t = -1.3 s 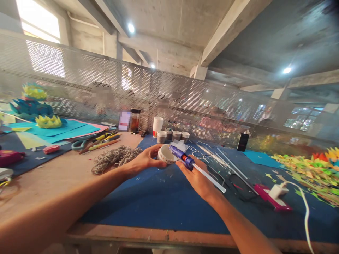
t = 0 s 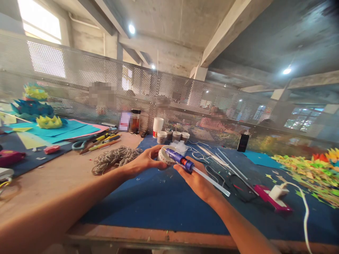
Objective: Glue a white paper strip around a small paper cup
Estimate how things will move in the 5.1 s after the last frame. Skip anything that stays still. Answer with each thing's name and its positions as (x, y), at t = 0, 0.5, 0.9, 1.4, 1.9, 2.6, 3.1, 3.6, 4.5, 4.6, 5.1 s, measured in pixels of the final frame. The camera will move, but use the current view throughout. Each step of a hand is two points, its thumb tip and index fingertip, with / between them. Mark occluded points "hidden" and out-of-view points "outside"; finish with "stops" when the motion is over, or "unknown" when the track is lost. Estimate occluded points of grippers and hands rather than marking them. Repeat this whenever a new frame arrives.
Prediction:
small white paper cup: (165, 157) (166, 155) (165, 154) (166, 153) (166, 153) (166, 152) (166, 153) (165, 153) (165, 153) (165, 152) (164, 150)
blue hot glue gun: (181, 160) (184, 157) (184, 157) (185, 156) (185, 155) (185, 155) (185, 155) (182, 157) (196, 150) (198, 149) (191, 164)
left hand: (167, 167)/(172, 150) (167, 166)/(171, 149) (167, 165)/(170, 148) (167, 165)/(170, 147) (167, 163)/(169, 145) (167, 163)/(169, 145) (168, 164)/(169, 146) (168, 166)/(170, 147) (165, 158)/(171, 149) (164, 157)/(171, 149) (160, 153)/(168, 143)
right hand: (176, 166)/(178, 168) (179, 162)/(182, 166) (179, 161)/(182, 165) (180, 161)/(183, 165) (181, 161)/(183, 165) (181, 161)/(183, 164) (180, 161)/(183, 165) (178, 163)/(181, 167) (188, 154)/(183, 160) (191, 152)/(186, 158) (188, 170)/(190, 165)

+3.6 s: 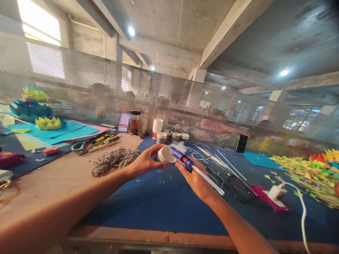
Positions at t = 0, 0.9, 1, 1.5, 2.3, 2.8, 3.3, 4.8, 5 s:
blue hot glue gun: (182, 158) (195, 151) (198, 150) (190, 165) (177, 186) stops
left hand: (168, 167)/(170, 149) (165, 160)/(171, 150) (164, 158)/(170, 150) (160, 154)/(168, 144) (163, 157)/(171, 151) stops
right hand: (178, 164)/(181, 168) (188, 155)/(182, 161) (190, 153)/(186, 159) (188, 171)/(189, 166) (187, 182)/(179, 173) (192, 157)/(194, 154) (194, 157)/(196, 154) (196, 148)/(195, 147) (197, 146)/(195, 145)

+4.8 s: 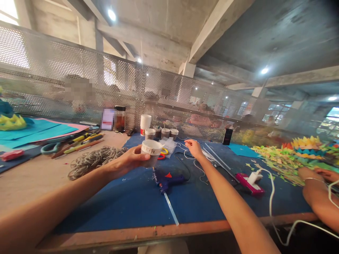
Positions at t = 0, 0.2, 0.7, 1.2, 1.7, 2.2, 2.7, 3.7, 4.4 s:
small white paper cup: (151, 152) (151, 152) (151, 153) (152, 155) (151, 154) (151, 152) (150, 150) (142, 147) (142, 153)
blue hot glue gun: (165, 181) (165, 181) (165, 181) (165, 181) (165, 181) (165, 181) (162, 182) (176, 141) (175, 146)
thin white string: (186, 152) (186, 152) (183, 153) (169, 151) (169, 153) (159, 159) stops
left hand: (150, 156)/(159, 149) (150, 156)/(158, 149) (149, 160)/(159, 147) (143, 151)/(159, 148) (148, 160)/(161, 151) (147, 159)/(159, 151) (146, 156)/(158, 147) (134, 149)/(150, 146) (143, 162)/(154, 154)
right hand: (185, 143)/(184, 142) (186, 140)/(183, 140) (176, 136)/(174, 134) (165, 141)/(164, 140) (165, 142)/(163, 143) (175, 154)/(168, 152) (172, 183)/(164, 176) (170, 144)/(168, 151) (169, 150)/(167, 159)

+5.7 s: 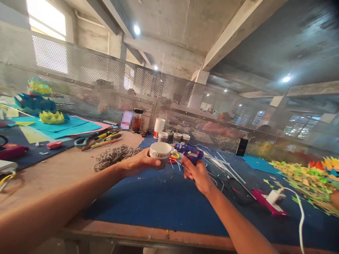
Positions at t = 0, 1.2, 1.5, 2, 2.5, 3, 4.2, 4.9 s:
left hand: (162, 164)/(169, 159) (162, 166)/(169, 152) (162, 166)/(169, 151) (161, 166)/(169, 150) (161, 167)/(168, 151) (162, 166)/(168, 150) (162, 164)/(169, 153) (162, 164)/(165, 148)
right hand: (184, 157)/(182, 166) (182, 159)/(181, 162) (182, 160)/(183, 165) (182, 159)/(181, 163) (182, 160)/(181, 159) (182, 160)/(181, 161) (185, 156)/(180, 165) (182, 158)/(181, 166)

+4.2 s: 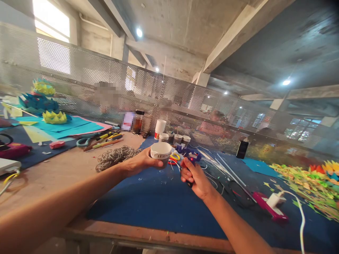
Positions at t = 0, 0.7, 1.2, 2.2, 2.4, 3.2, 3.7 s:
left hand: (164, 166)/(170, 154) (164, 165)/(166, 149) stops

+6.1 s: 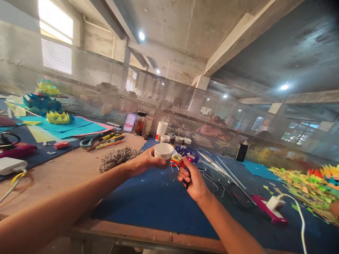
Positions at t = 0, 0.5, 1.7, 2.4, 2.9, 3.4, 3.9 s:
right hand: (184, 156)/(180, 165) (185, 157)/(180, 165) (183, 160)/(183, 169) (182, 161)/(183, 172) (182, 161)/(182, 170) (189, 157)/(184, 166) (186, 158)/(179, 166)

